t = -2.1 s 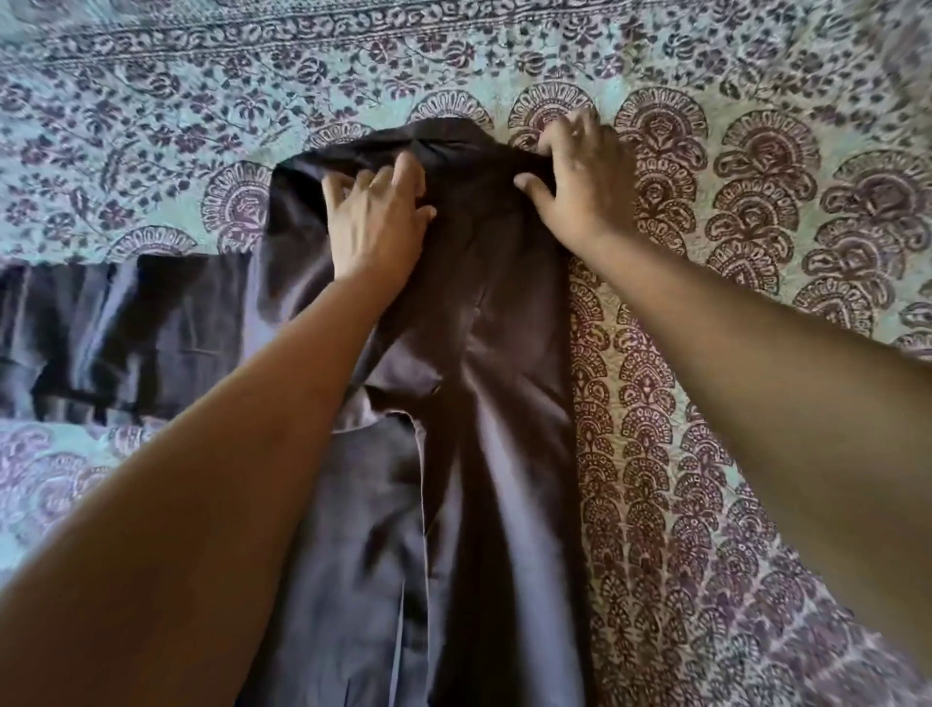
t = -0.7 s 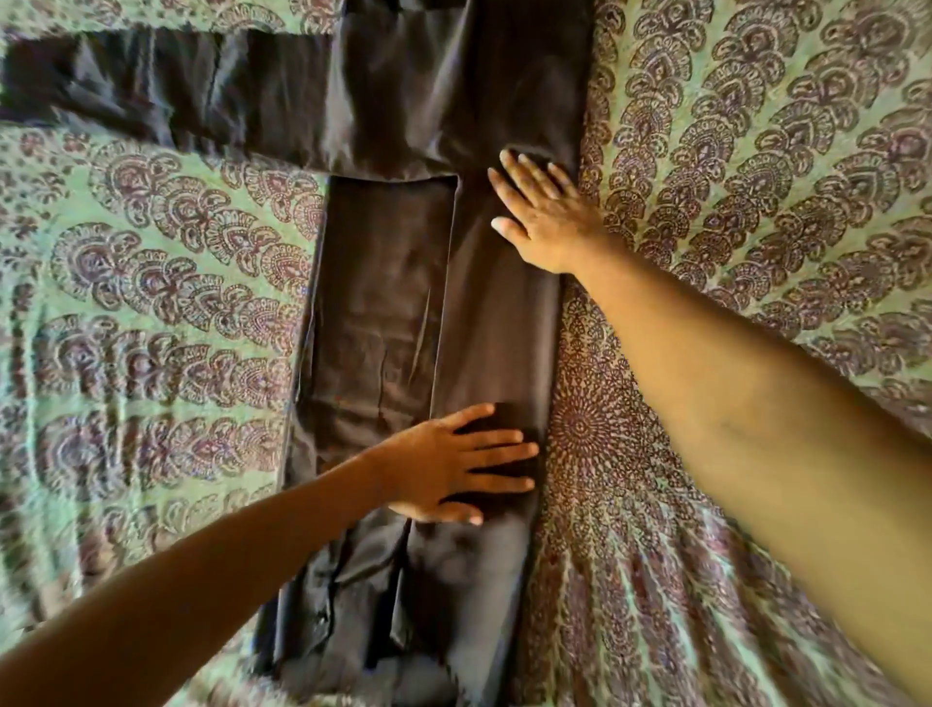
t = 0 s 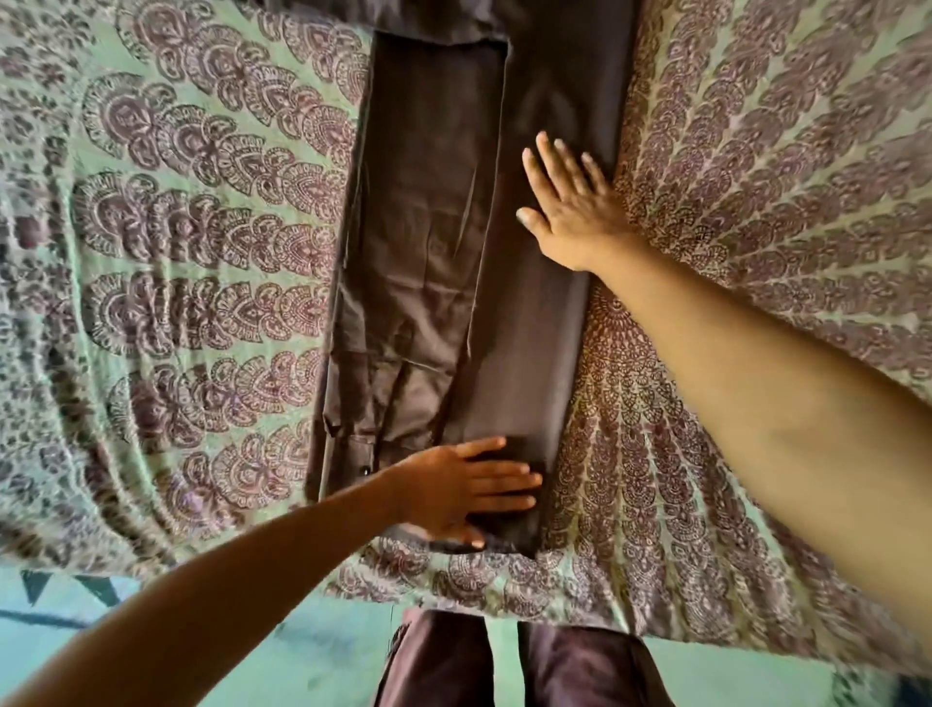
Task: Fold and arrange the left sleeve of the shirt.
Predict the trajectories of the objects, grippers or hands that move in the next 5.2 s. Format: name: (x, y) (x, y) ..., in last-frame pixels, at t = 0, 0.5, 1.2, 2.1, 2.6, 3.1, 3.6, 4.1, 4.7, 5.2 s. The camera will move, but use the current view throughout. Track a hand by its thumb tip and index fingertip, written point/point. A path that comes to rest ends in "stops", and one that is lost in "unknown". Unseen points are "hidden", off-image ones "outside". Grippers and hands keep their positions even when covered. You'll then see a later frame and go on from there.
dark brown button-up shirt: (473, 189) (473, 189) (473, 189) (473, 189) (529, 123) (502, 97) (481, 194) (473, 228) (474, 210) (479, 203)
left hand: (487, 526)/(526, 482) (521, 468)/(556, 422) (492, 537)/(526, 494) (170, 10)/(180, 1) outside outside (444, 345)/(470, 352) (477, 451)/(476, 423) (463, 447)/(440, 441) (454, 248)/(450, 248)
right hand: (524, 210)/(533, 149) (515, 257)/(528, 201) (516, 251)/(528, 192) outside (324, 28)/outside (325, 23)/outside (565, 96)/(545, 133) (557, 233)/(577, 222) (557, 321)/(570, 331) (542, 234)/(563, 191)

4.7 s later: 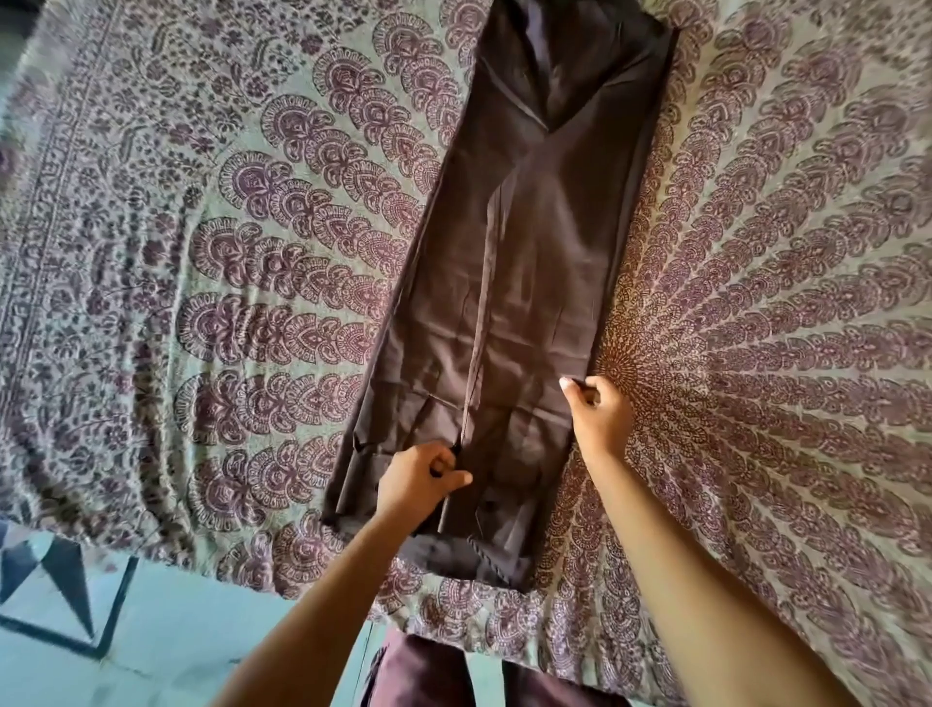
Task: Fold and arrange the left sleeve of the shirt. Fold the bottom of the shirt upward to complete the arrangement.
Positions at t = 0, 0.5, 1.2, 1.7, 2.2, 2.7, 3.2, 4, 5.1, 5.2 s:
dark brown button-up shirt: (502, 284) (507, 279) (507, 279) (507, 279) (507, 279) (507, 279) (507, 279) (507, 279) (533, 208) (533, 206)
left hand: (470, 476)/(452, 468) (488, 309)/(485, 309) (595, 136)/(611, 106) (646, 77)/(661, 45) (614, 113)/(626, 89) (513, 348)/(526, 314) (480, 425)/(494, 384) (336, 459)/(394, 460) (441, 179)/(447, 182) (444, 172)/(447, 193)
right hand: (563, 380)/(573, 390) (558, 309)/(577, 279) (570, 219)/(608, 193) (569, 224)/(611, 195) (571, 219)/(611, 191) (583, 223)/(625, 195) (560, 374)/(584, 336) (550, 555)/(505, 499) (637, 206)/(645, 207) (628, 220)/(639, 221)

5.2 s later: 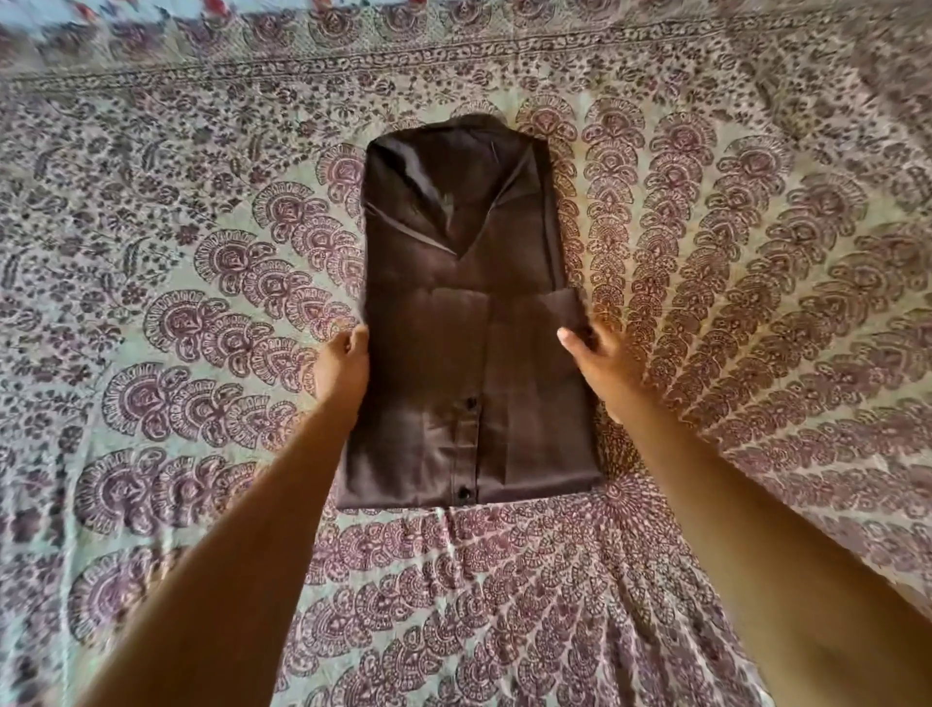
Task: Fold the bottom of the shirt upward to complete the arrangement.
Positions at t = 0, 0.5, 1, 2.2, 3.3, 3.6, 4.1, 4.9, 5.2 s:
dark brown button-up shirt: (466, 328) (464, 314) (462, 311) (462, 311) (472, 350) (480, 316) (480, 322) (472, 318) (472, 318)
left hand: (361, 329)/(371, 346) (364, 315)/(335, 321) (412, 461)/(405, 416) (334, 482)/(382, 446) (319, 308)/(331, 308) (363, 219)/(355, 216) (360, 244)/(337, 216) (476, 343)/(468, 308) (419, 347)/(407, 314)
right hand: (568, 328)/(578, 321) (561, 310)/(579, 316) (550, 451)/(566, 406) (602, 466)/(565, 412) (618, 316)/(594, 335) (583, 213)/(587, 223) (575, 242)/(593, 235) (495, 341)/(507, 302) (502, 351)/(518, 311)

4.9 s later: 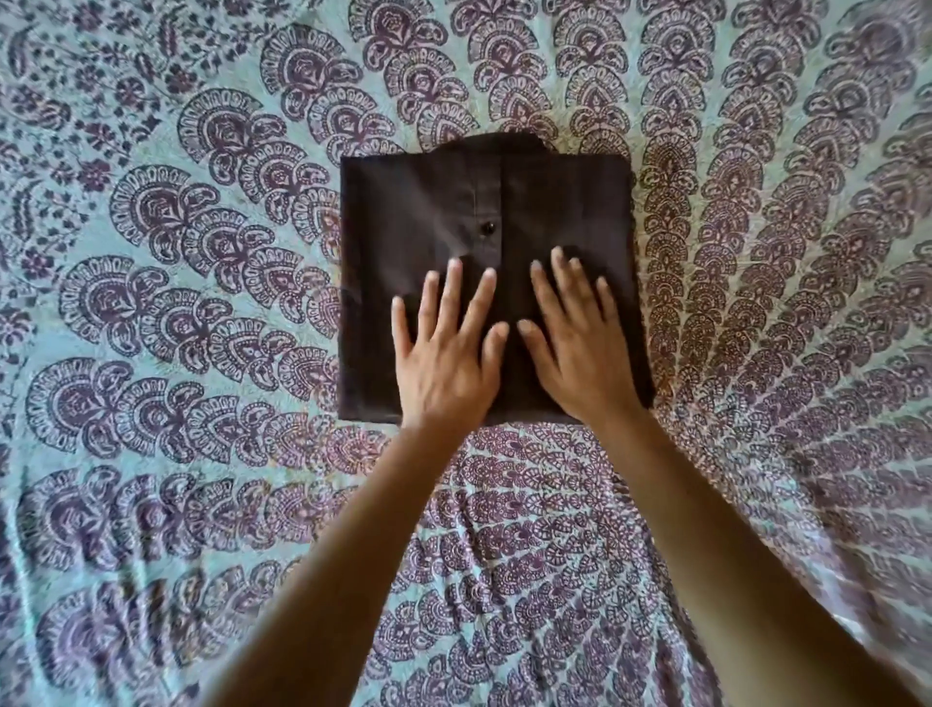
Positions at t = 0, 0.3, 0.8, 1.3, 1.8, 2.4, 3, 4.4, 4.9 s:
dark brown button-up shirt: (491, 284) (491, 284) (491, 284) (488, 291) (560, 303) (634, 584) outside outside outside
left hand: (499, 325)/(486, 274) (424, 328)/(405, 282) (377, 303)/(342, 300) (380, 296)/(384, 283) (577, 384)/(594, 273) (149, 382)/(377, 415) unknown
right hand: (523, 319)/(537, 263) (530, 329)/(549, 272) (528, 316)/(555, 262) (516, 290)/(545, 259) (558, 211)/(549, 203) unknown

